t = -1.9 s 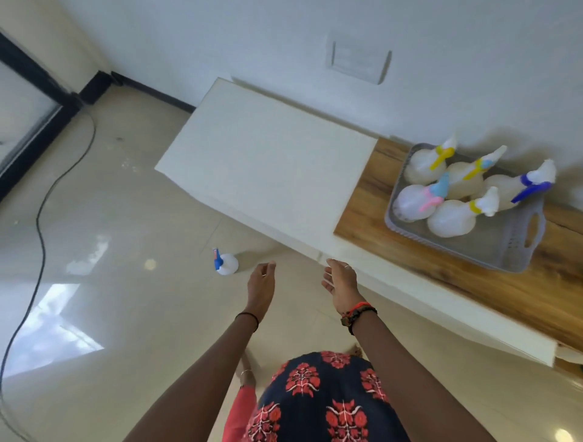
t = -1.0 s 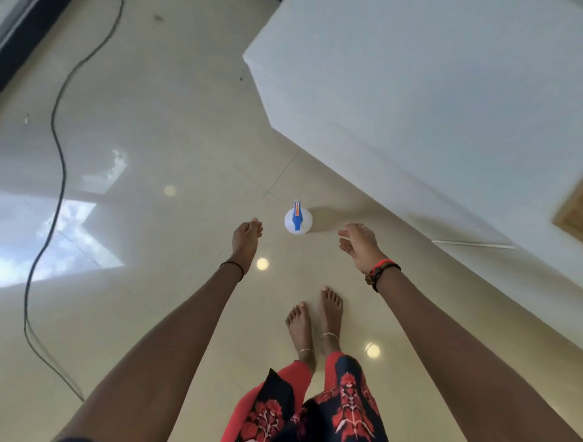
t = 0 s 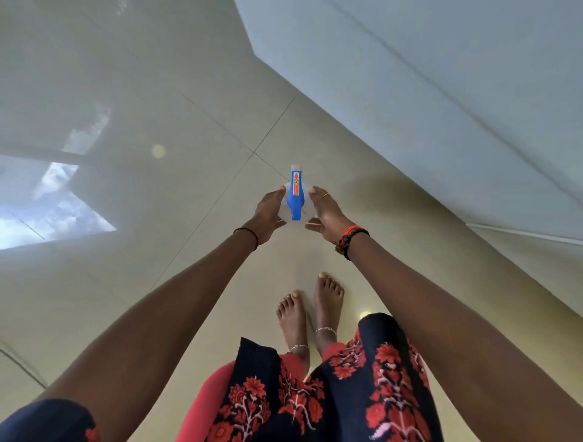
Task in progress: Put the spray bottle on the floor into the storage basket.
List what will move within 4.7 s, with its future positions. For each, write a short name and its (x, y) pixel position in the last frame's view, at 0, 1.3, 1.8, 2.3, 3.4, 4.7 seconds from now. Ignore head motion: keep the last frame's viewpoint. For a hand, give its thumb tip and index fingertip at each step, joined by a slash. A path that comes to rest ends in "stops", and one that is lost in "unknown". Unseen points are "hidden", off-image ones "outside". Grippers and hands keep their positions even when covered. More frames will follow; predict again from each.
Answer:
white spray bottle with blue head and orange label: (297, 198) hidden hidden hidden outside outside

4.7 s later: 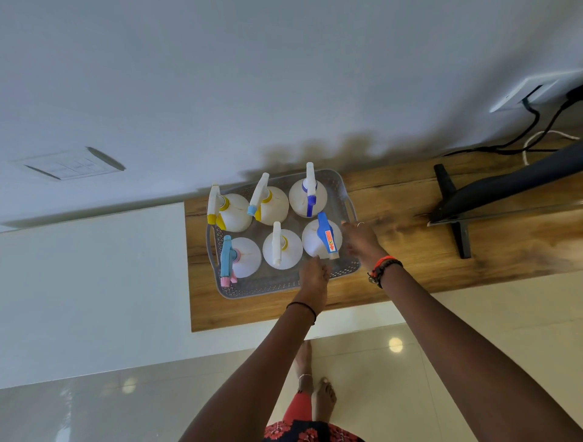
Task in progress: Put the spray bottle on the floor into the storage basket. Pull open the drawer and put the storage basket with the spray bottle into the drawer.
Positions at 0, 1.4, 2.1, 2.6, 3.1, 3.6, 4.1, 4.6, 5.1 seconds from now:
white cabinet drawer: (329, 324) (329, 324) (326, 323) (327, 325) (319, 332) (321, 337) (320, 348) (322, 366) (322, 379)
left hand: (318, 261)/(325, 258) (291, 366)/(289, 357) (292, 358)/(294, 352) (297, 355)/(299, 349) (308, 374)/(303, 350) (305, 388)/(306, 357) (309, 419)/(310, 382) outside/(316, 421) outside
right hand: (342, 221)/(338, 230) (416, 346)/(412, 336) (412, 335)/(429, 312) (416, 336)/(435, 312) (426, 352)/(433, 326) (356, 378)/(343, 347) (360, 403)/(347, 371) outside/(354, 407) outside/(358, 432)

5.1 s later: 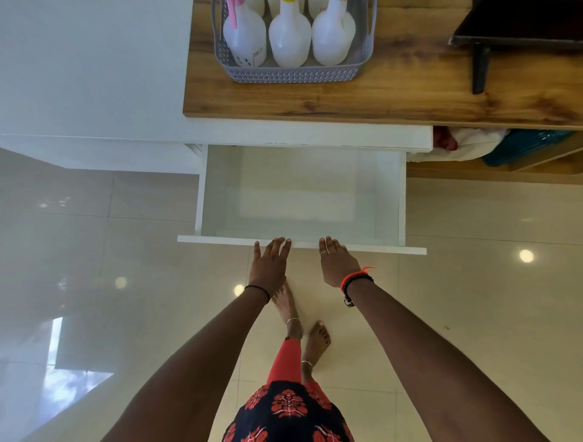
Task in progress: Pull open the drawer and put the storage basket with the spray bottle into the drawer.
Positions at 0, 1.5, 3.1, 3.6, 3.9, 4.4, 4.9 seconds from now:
white spray bottle with blue head and orange label: (333, 30) (333, 30) (333, 30) (336, 33) (337, 47) (344, 113) (352, 196)
gray perforated storage basket: (293, 31) (293, 31) (294, 15) (295, 15) (296, 34) (298, 96) (305, 179)
white cabinet drawer: (302, 198) (302, 221) stops
left hand: (276, 266)/(287, 237) (272, 247)/(278, 231) (218, 10)/(223, 5) (220, 12)/(225, 6) (222, 20)/(225, 15) (218, 77)/(220, 80) (218, 154)/(228, 154)
right hand: (332, 261)/(325, 236) (338, 251)/(332, 235) (364, 3)/(366, 17) (373, 13)/(372, 10) unknown

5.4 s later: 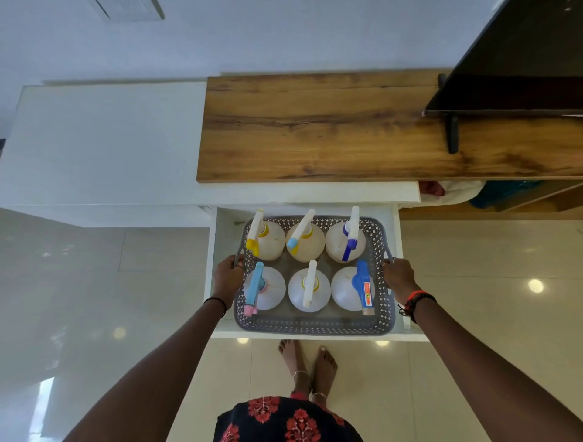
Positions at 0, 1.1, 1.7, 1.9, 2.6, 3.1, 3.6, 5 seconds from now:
white spray bottle with blue head and orange label: (354, 287) (333, 277) (332, 273) (332, 274) (329, 272) (329, 272) (329, 272) hidden
gray perforated storage basket: (315, 275) (304, 265) stops
white cabinet drawer: (308, 275) (308, 275) (308, 275) (308, 275) (308, 275) (303, 270) (304, 271) (305, 218)
left hand: (239, 265)/(246, 261) (251, 261)/(256, 260) (251, 258)/(256, 256) (253, 258)/(257, 257) (239, 288)/(236, 283) (286, 337)/(286, 327) (283, 331)/(285, 322) (285, 241)/(286, 232)
right hand: (386, 262)/(384, 268) (358, 255)/(356, 260) (352, 255)/(349, 258) (352, 256)/(348, 257) (353, 285)/(361, 284) (321, 333)/(323, 330) (336, 338)/(323, 325) (343, 239)/(345, 233)

